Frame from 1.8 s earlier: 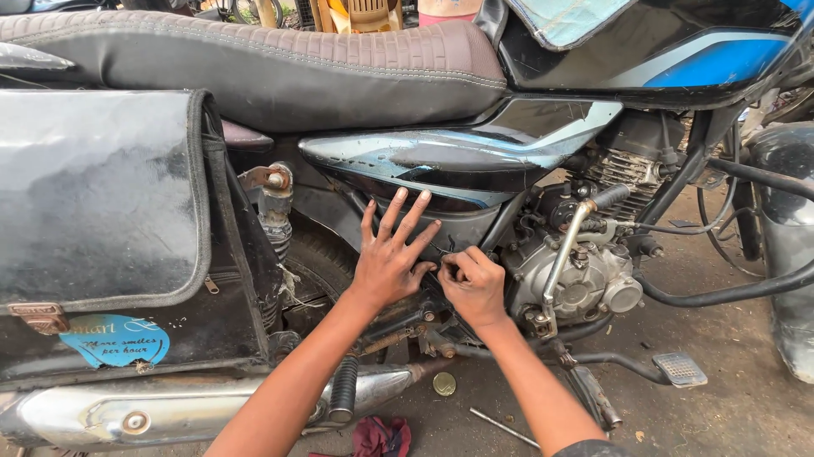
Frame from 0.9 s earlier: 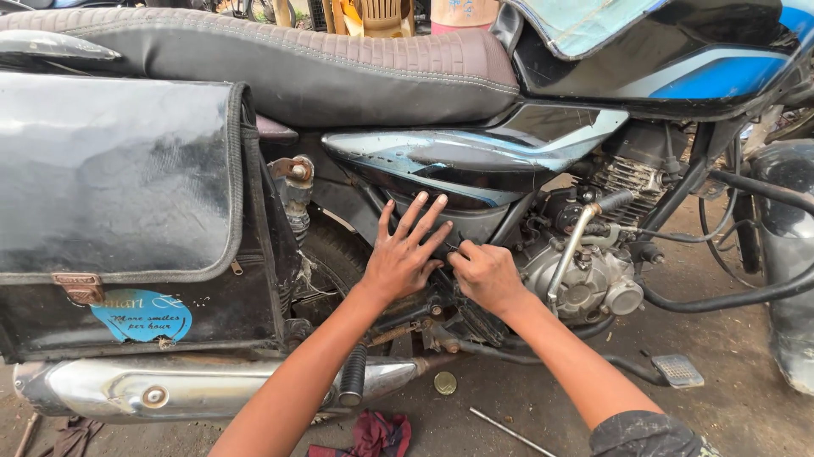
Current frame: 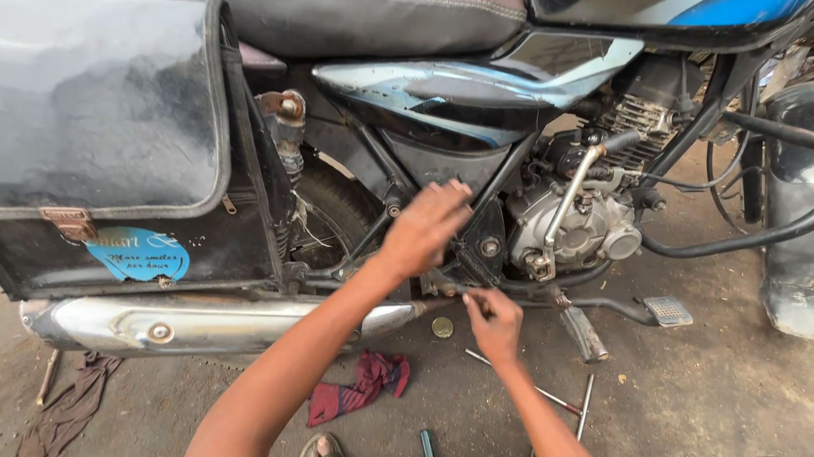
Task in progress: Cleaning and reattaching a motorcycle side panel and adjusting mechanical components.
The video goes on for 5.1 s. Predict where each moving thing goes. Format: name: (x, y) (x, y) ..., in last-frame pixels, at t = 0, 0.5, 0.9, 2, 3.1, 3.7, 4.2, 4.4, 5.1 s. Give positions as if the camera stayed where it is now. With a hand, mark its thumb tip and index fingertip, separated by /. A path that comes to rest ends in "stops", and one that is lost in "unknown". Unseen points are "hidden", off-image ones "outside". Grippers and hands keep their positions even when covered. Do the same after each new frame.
red and navy striped rag: (362, 386) (362, 386) (451, 393) (557, 395) (443, 123) (462, 140) (435, 154) (436, 158) (447, 160)
left hand: (445, 233)/(462, 205) (413, 393)/(416, 381) (459, 370)/(453, 364) (487, 240)/(470, 233) (438, 162)/(434, 158) stops
right hand: (468, 297)/(470, 290) (489, 398)/(486, 397) (472, 369)/(472, 376) (508, 264)/(527, 255) (471, 222)/(461, 210) (491, 205)/(505, 200) (476, 221)/(459, 206) (469, 217)/(471, 210) (462, 214)/(468, 209)

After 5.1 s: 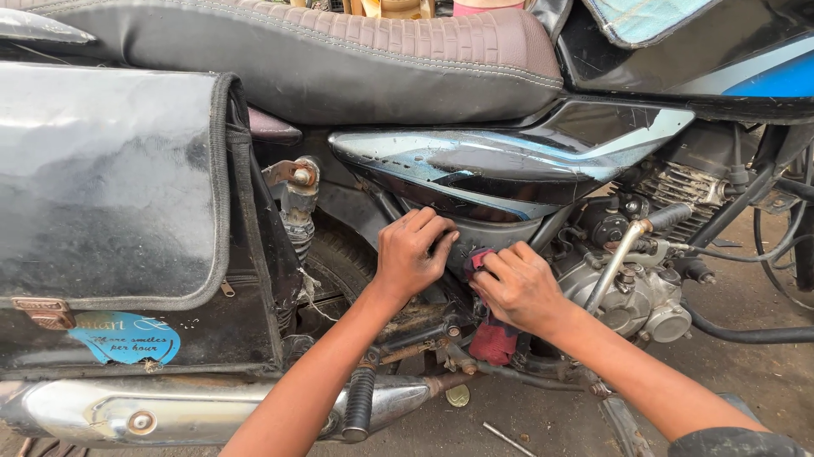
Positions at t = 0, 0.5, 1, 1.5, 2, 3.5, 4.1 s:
red and navy striped rag: (490, 324) (487, 319) (484, 323) (476, 321) (477, 338) (463, 316) outside
left hand: (455, 234)/(448, 231) (451, 234)/(444, 233) (452, 234)/(445, 232) (449, 233)/(443, 229) (450, 232)/(444, 230) (445, 231)/(441, 229) (523, 452)/(563, 387)
right hand: (480, 286)/(488, 282) (483, 283)/(486, 276) (477, 278)/(479, 271) (467, 280)/(476, 275) (482, 274)/(485, 266) (466, 276)/(472, 271) (543, 393)/(525, 376)

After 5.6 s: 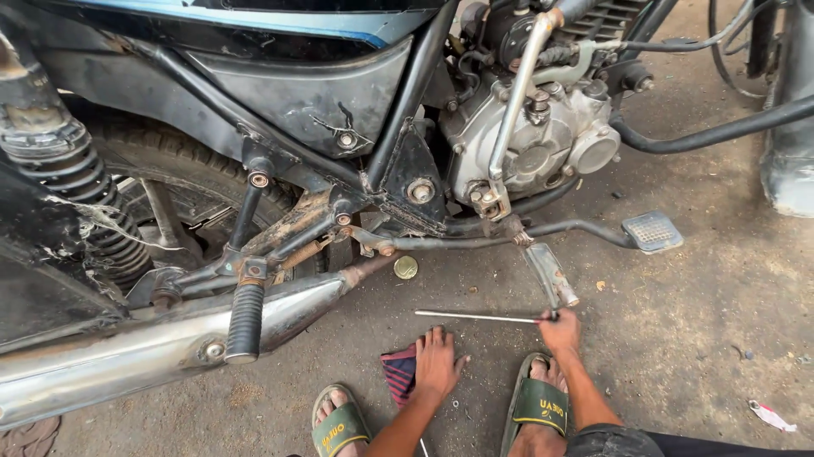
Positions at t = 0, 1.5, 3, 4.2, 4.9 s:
metal T-handle socket wrench: (502, 317) (574, 437) (542, 418) outside (533, 377)
left hand: (464, 358)/(449, 334) (497, 238)/(510, 256) outside (551, 439)/outside (590, 437)/(578, 399)
right hand: (541, 317)/(547, 316) (568, 407)/(534, 372) (538, 361)/(544, 347) (548, 417)/(558, 391) (545, 383)/(546, 366)

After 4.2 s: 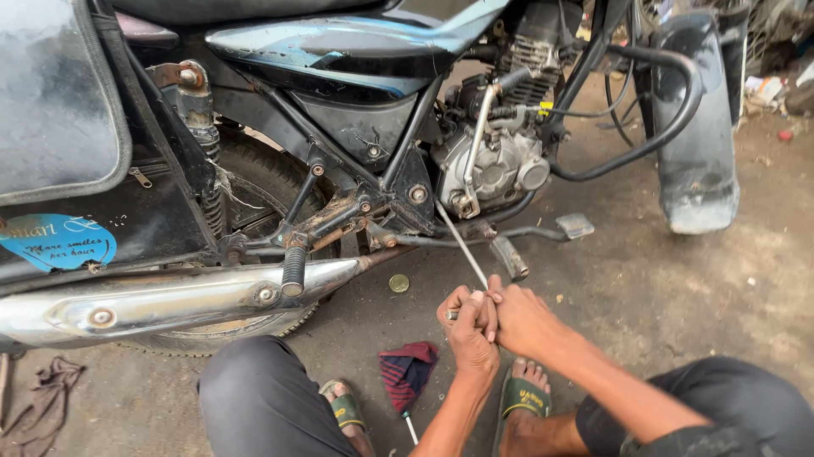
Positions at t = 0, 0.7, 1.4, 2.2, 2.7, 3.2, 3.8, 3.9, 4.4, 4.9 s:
metal T-handle socket wrench: (477, 269) (473, 276) (494, 274) (487, 273) (492, 270) (489, 275) (485, 273) (484, 273) (476, 278) (477, 278)
left hand: (479, 293)/(471, 320) (512, 325)/(505, 309) (491, 265)/(471, 252) (498, 273)/(504, 288) (502, 270)/(507, 286) (468, 248)/(457, 235) (467, 247)/(443, 227) stops
right hand: (486, 319)/(492, 302) (493, 335)/(493, 324) (507, 300)/(503, 302) (528, 290)/(523, 297) (529, 288)/(526, 289) (508, 296)/(492, 277) (504, 297)/(490, 278) (504, 298)/(491, 279) (487, 310)/(486, 290) (491, 306)/(492, 285)

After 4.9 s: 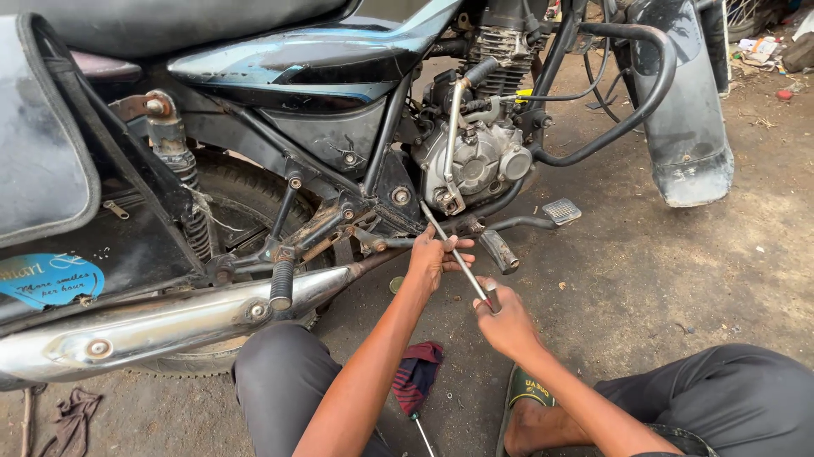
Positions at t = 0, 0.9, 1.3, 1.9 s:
red and navy striped rag: (417, 374) (417, 374) (417, 374) (413, 331)
metal T-handle socket wrench: (467, 272) (477, 303) (469, 313) (461, 330)
long screwdriver with green handle: (424, 437) (424, 437) (424, 437) (454, 389)
left hand: (452, 238)/(427, 224) (414, 341)/(414, 333) (412, 393)/(402, 391) (395, 339)/(391, 341)
right hand: (478, 298)/(479, 277) (498, 361)/(488, 307) (481, 379)/(485, 334) (442, 377)/(436, 387)

